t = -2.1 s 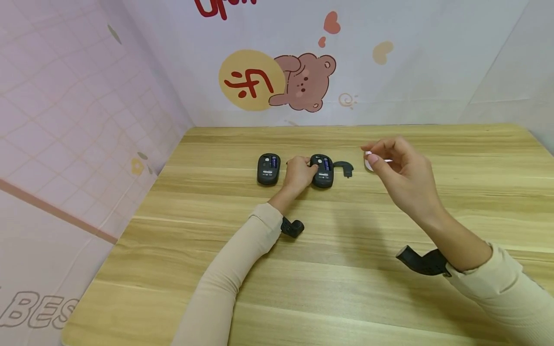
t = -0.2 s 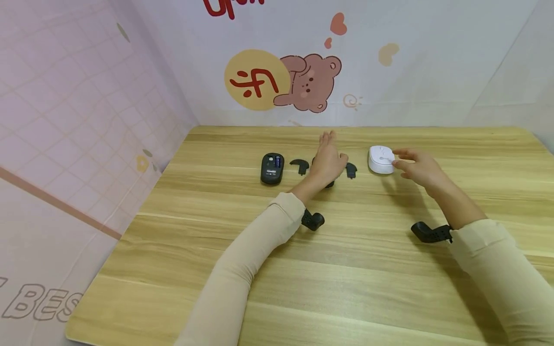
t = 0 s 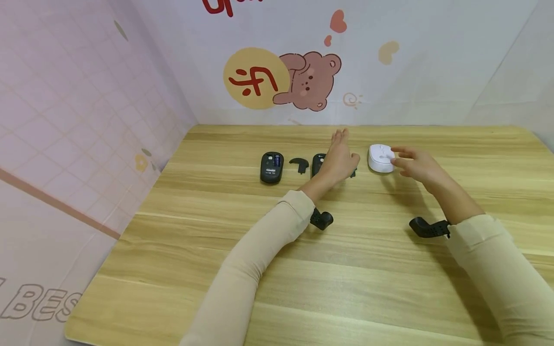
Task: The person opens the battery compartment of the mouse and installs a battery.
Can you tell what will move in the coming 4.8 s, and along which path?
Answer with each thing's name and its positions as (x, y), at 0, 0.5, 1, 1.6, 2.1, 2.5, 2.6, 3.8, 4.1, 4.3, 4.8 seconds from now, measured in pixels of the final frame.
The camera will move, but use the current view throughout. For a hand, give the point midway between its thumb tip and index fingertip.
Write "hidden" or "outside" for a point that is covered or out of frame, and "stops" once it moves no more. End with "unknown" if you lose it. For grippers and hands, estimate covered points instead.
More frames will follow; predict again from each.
white computer mouse: (381, 159) (381, 159) (381, 157) (379, 156) (382, 147) (378, 143) (374, 143) (358, 163) (356, 167) (355, 170) (351, 174)
white battery cover: hidden hidden hidden hidden hidden hidden hidden (359, 146) (356, 148) (354, 150) (350, 154)
left hand: (352, 140) (374, 159) (382, 165) (381, 163) (378, 150) (377, 146) (374, 145) (357, 148) (353, 150) (351, 151) (346, 155)
right hand: (393, 153) (386, 156) (385, 158) (386, 157) (389, 147) (384, 141) (381, 139) (363, 147) (362, 148) (361, 150) (355, 155)

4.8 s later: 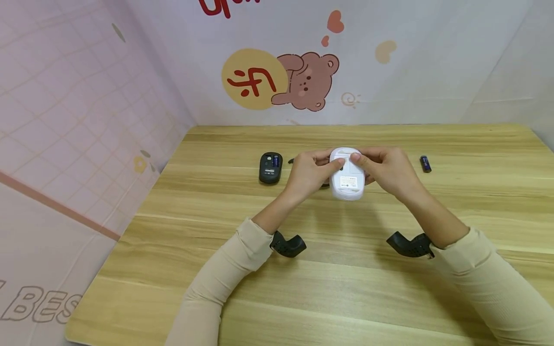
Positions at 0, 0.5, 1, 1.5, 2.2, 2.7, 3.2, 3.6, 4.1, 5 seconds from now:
white battery cover: (348, 154) (345, 152) (347, 153) (349, 150) (351, 147) (352, 145) (353, 143) (354, 142) (354, 140) (357, 136)

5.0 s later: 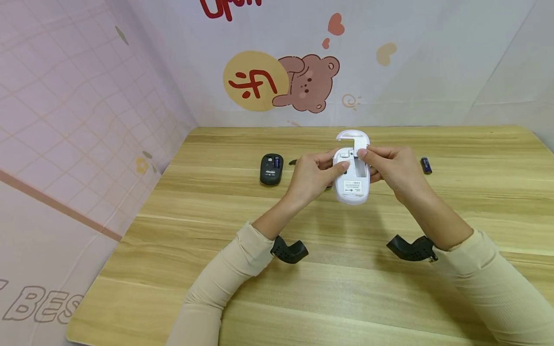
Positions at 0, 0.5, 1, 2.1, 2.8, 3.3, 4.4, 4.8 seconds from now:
white battery cover: (357, 137) (359, 136) (370, 131) (388, 134) (394, 146) (396, 153) (396, 166) (394, 168)
left hand: (347, 156) (349, 157) (350, 163) stops
right hand: (360, 151) (362, 150) (371, 149) (390, 148) (399, 157) (402, 162) (406, 173) (404, 176)

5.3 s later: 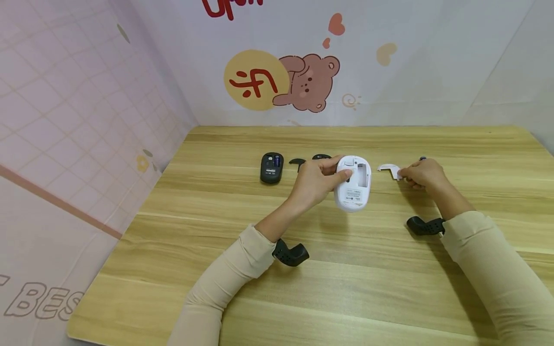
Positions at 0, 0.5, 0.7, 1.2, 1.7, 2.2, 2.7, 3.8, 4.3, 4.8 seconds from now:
dark blue AA battery: (422, 159) (422, 159) (422, 159) (422, 159) (424, 163) (425, 162) (433, 159) (403, 139) (391, 140) (385, 142)
right hand: (403, 178) (403, 178) (402, 178) (421, 149) (427, 161) (426, 163) (433, 158) (406, 139) (392, 139) (387, 138)

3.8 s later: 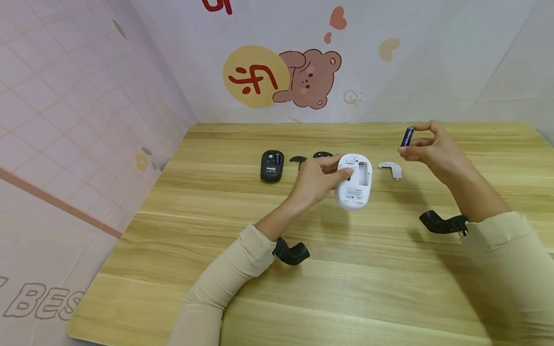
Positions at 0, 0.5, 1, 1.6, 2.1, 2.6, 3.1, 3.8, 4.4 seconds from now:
dark blue AA battery: (407, 137) (394, 139) (389, 141) (386, 145) (385, 147) (382, 150) (379, 154) (369, 162) (366, 168)
right hand: (409, 137) (395, 137) (390, 136) (389, 137) (387, 138) (383, 140) (382, 143) (374, 150) (369, 157)

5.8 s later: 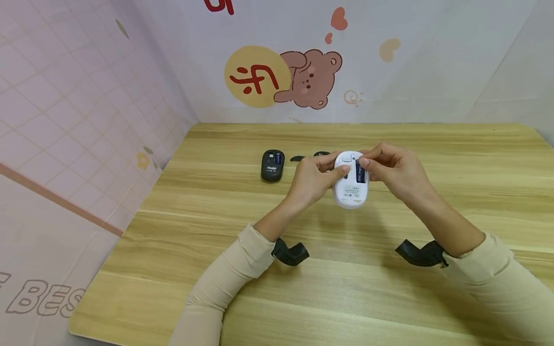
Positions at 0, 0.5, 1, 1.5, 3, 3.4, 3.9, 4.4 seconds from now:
white computer mouse: (351, 180) (351, 177) (351, 174) (351, 174) (356, 164) (363, 147) (373, 147) (371, 163)
dark blue AA battery: (360, 171) (359, 168) (360, 166) (360, 166) (364, 156) (371, 137) (379, 140) (377, 157)
left hand: (349, 160) (348, 158) (348, 155) (349, 155) (353, 145) (360, 129) (369, 133) (368, 149)
right hand: (362, 162) (361, 160) (361, 157) (361, 157) (380, 136) (398, 129) (405, 131) (406, 133)

